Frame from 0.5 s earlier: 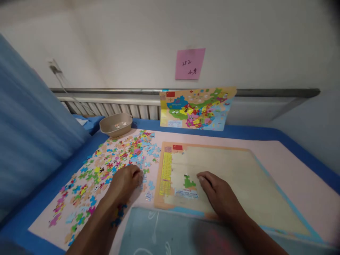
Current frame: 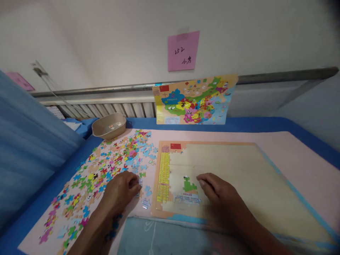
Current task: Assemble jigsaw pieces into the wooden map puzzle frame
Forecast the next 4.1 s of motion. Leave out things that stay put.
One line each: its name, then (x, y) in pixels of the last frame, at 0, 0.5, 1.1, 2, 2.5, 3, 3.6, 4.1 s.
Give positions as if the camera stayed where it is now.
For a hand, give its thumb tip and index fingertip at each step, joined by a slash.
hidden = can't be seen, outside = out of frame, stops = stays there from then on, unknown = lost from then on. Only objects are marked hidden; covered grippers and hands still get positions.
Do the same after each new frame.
small light-blue jigsaw piece: hidden (140, 182) (139, 182) (152, 190) (145, 181) (151, 187) hidden hidden
left hand: (135, 184)/(137, 183) (133, 185)/(137, 183) (136, 182)/(136, 185) (149, 188)/(149, 191) (141, 181)/(143, 185) (151, 187)/(152, 191) (144, 180)/(145, 183) (131, 173)/(133, 176)
right hand: (200, 180)/(195, 182) (199, 180)/(195, 182) (199, 181)/(195, 182) (199, 181)/(194, 182) (199, 186)/(194, 188) (195, 202)/(187, 198) (189, 203)/(184, 197) (192, 204)/(187, 200)

